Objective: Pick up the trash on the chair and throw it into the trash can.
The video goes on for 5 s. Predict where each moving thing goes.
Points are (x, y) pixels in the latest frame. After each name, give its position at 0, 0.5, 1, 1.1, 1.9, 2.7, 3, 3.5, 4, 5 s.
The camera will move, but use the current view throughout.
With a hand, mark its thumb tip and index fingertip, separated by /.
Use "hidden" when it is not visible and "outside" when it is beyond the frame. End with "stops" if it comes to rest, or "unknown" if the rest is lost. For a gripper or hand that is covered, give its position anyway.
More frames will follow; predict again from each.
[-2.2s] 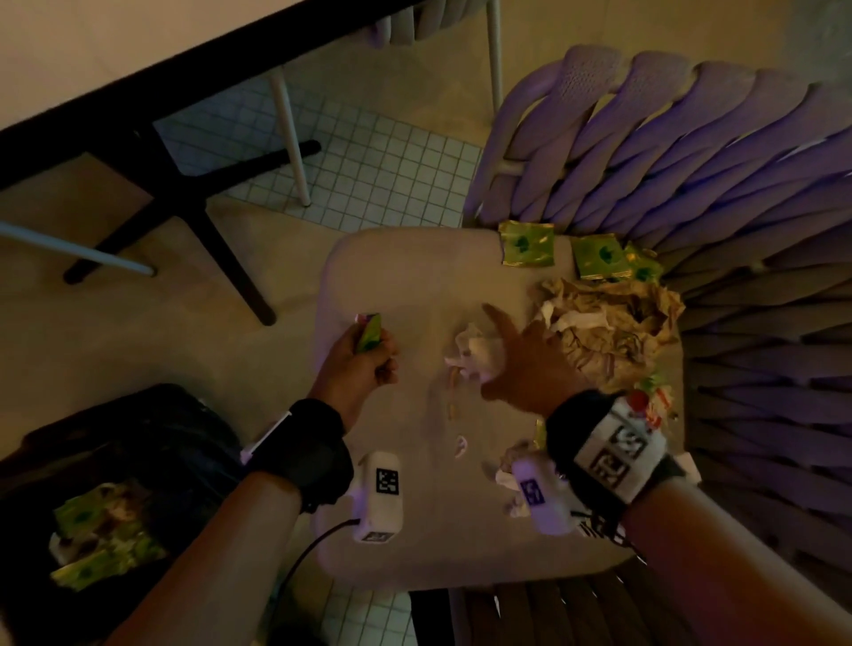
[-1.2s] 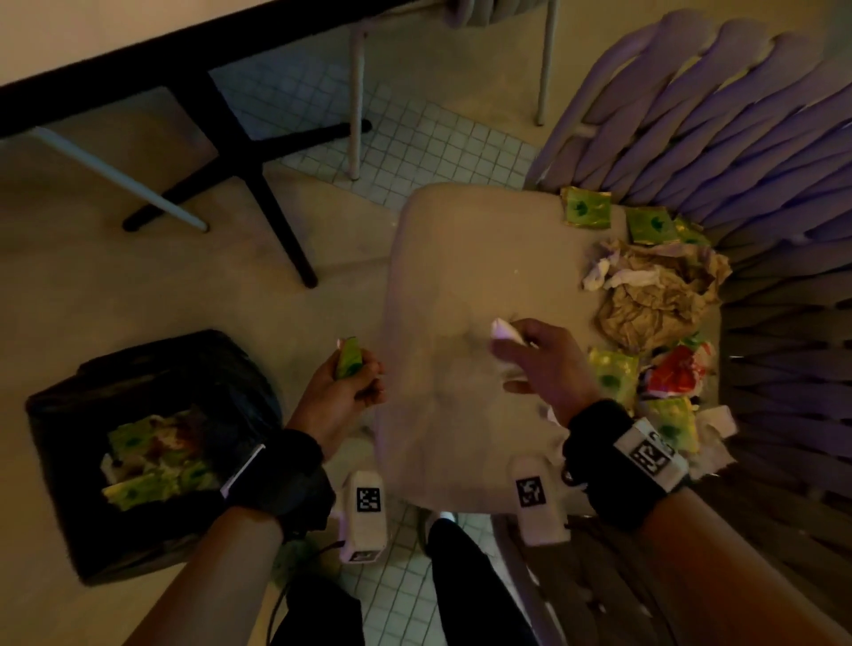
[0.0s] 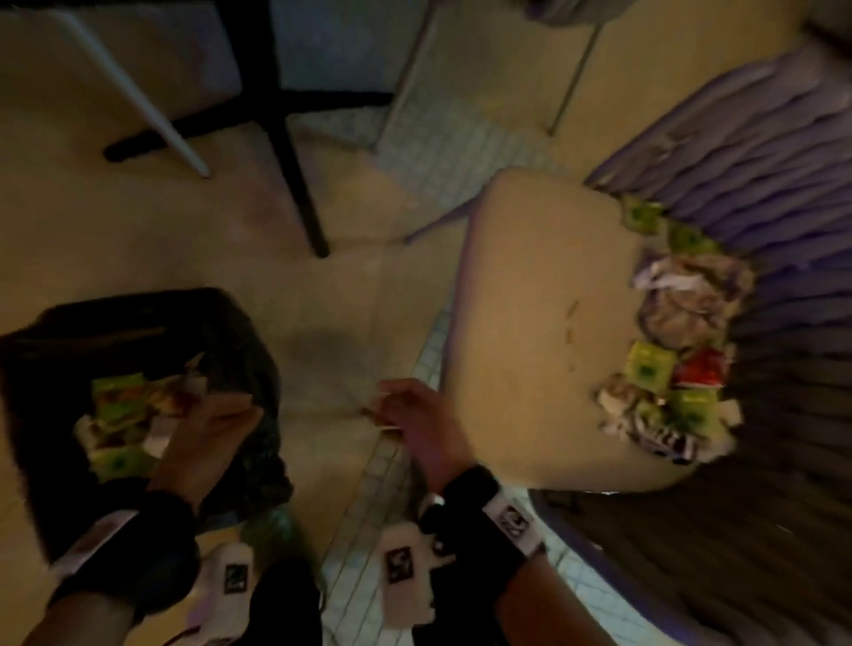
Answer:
zebra-striped wrapper: (666, 442) (666, 442) (666, 442) (666, 442) hidden (641, 440) (609, 408) (130, 455) hidden hidden
left hand: (254, 415)/(253, 403) (561, 318)/(571, 304) (580, 322)/(576, 325) (590, 334)/(593, 333) (567, 360)/(574, 358) (600, 382)/(600, 386) (532, 371)/(530, 369) (83, 467)/(89, 467) (137, 464)/(126, 427) (605, 428)/(596, 428)
right hand: (383, 416)/(378, 399) (567, 334)/(565, 330) (604, 410)/(604, 375) (605, 403)/(601, 380) (652, 359)/(662, 348) (666, 442)/(664, 446) (642, 407)/(635, 408) (154, 441)/(172, 432) (150, 429)/(163, 420) (634, 427)/(628, 431)

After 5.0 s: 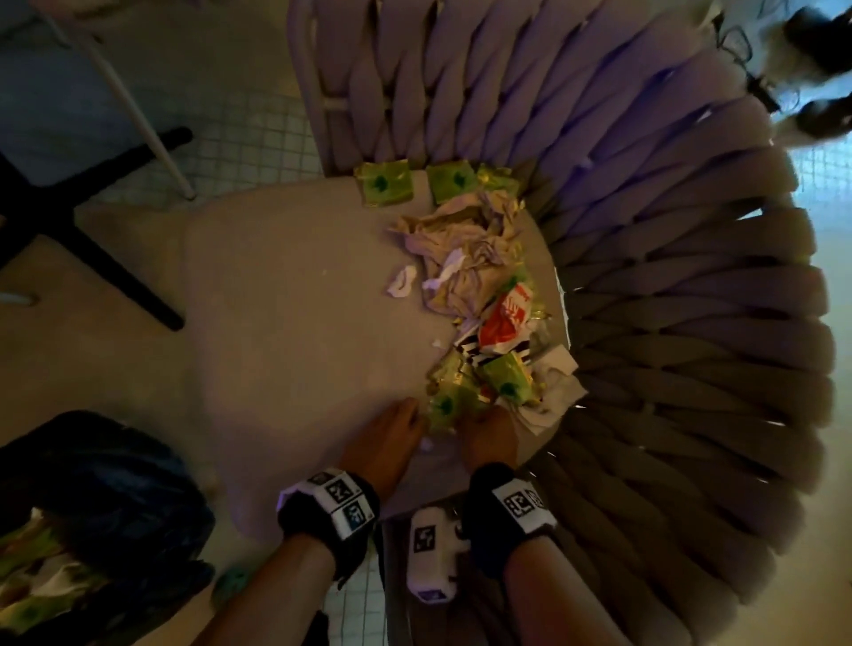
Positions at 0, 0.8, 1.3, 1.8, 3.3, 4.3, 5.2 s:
crumpled brown paper: (463, 250) (466, 249) (456, 247) (418, 279) (20, 545) stops
zebra-striped wrapper with green packet: (477, 349) (477, 349) (477, 349) (477, 349) (477, 349) (486, 340) (436, 344)
white paper napkin: (552, 386) (552, 386) (552, 386) (552, 386) hidden (537, 372) (517, 377)
red and white wrapper: (507, 314) (507, 314) (507, 314) (470, 317) hidden hidden hidden
green packet: (509, 378) (485, 351) (475, 306) (466, 338) hidden hidden hidden
left hand: (413, 439)/(417, 436) (453, 309)/(455, 258) (422, 302)/(433, 289) (358, 317)/(371, 314) outside (493, 353)/(470, 310) (419, 344)/(415, 319)
right hand: (460, 417)/(468, 418) (487, 357)/(497, 357) (474, 315)/(480, 308) (448, 354)/(459, 336) outside/(30, 597) (499, 383)/(518, 389) (544, 375)/(547, 352)

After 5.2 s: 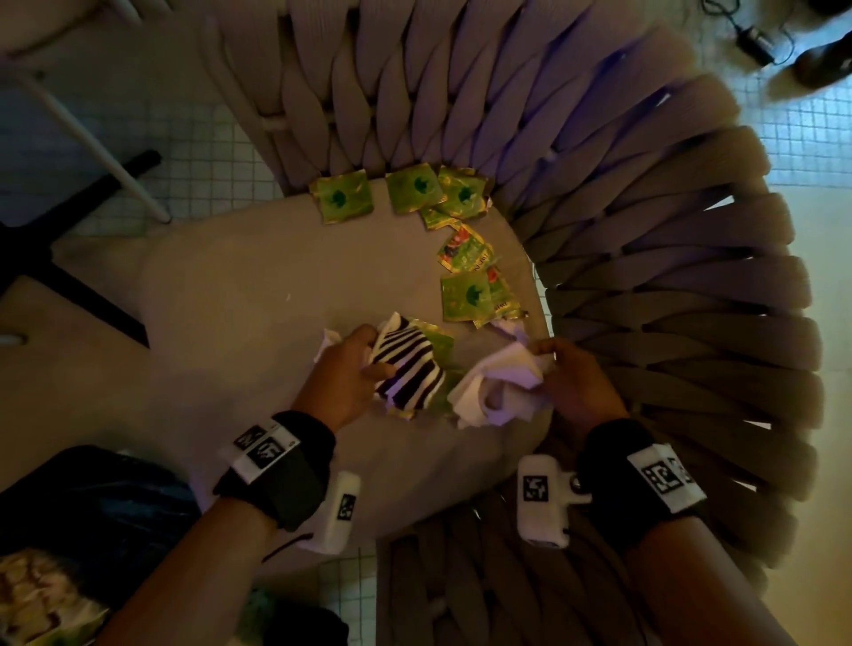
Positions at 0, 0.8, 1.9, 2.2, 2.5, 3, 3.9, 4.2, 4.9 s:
zebra-striped wrapper with green packet: (409, 364) (343, 349) outside outside outside stops
white paper napkin: (499, 386) (472, 322) (60, 634) (24, 613) (23, 606) stops
green and red candy packet: (445, 397) (445, 397) (445, 397) (445, 397) (445, 397) (445, 397) (450, 369) (449, 285) (453, 200)
green and red candy packet: (465, 249) (465, 249) (465, 249) (465, 249) (465, 249) (465, 249) (465, 249) (465, 249) (472, 182)
left hand: (390, 366)/(386, 339) (330, 356)/(323, 330) outside outside outside (335, 439)/(342, 410) (411, 365)/(426, 339) (409, 353)/(415, 353) (274, 306)/(291, 282)
right hand: (524, 385)/(526, 360) (474, 316)/(502, 308) outside/(44, 625) outside/(37, 607) outside (448, 407)/(469, 389) (478, 371)/(485, 355) (474, 283)/(477, 254) (466, 204)/(476, 199)

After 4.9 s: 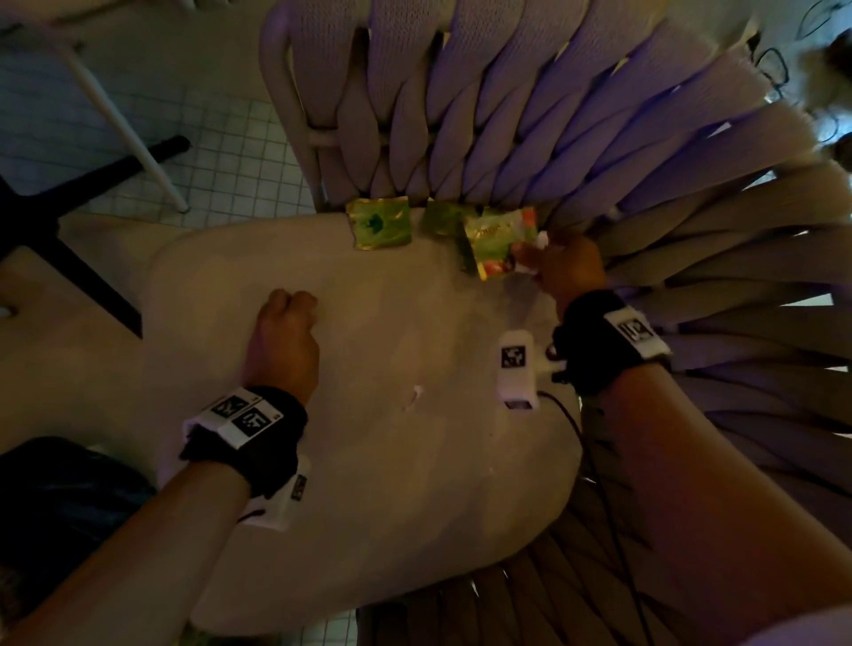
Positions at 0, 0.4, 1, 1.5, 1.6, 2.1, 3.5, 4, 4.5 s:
green packet: (379, 222) (379, 222) (379, 222) (379, 222) (379, 222) (379, 222) (382, 215) (395, 302) (57, 602)
green packet: (446, 218) (446, 218) (446, 218) (446, 218) (446, 218) (446, 218) (446, 218) (451, 357) (115, 586)
green packet: (501, 236) (501, 236) (501, 236) (501, 236) (501, 236) (501, 236) hidden (461, 347) (97, 529)
green and red candy packet: (498, 244) (506, 247) (181, 563) outside outside hidden hidden hidden hidden
green and red candy packet: (519, 226) (525, 234) (190, 527) hidden hidden hidden hidden hidden hidden
left hand: (287, 330)/(308, 305) (297, 321)/(306, 317) (131, 558)/(126, 542) outside outside outside/(6, 618) (419, 259)/(433, 234) (371, 332)/(380, 327) (76, 576)/(54, 582)
right hand: (510, 249)/(523, 246) (507, 253)/(525, 244) (201, 579)/(232, 535) outside outside (269, 496)/(281, 480) unknown

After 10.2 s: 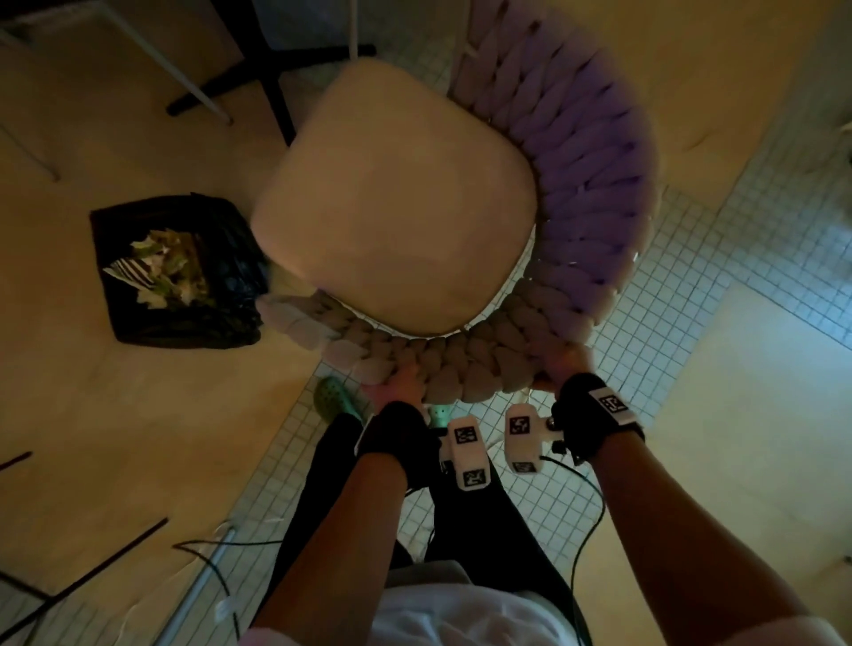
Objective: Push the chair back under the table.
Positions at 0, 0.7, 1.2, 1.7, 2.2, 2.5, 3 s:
woven chair with beige seat: hidden (356, 194) (344, 223) (311, 235) (286, 203) (276, 179) (278, 180)

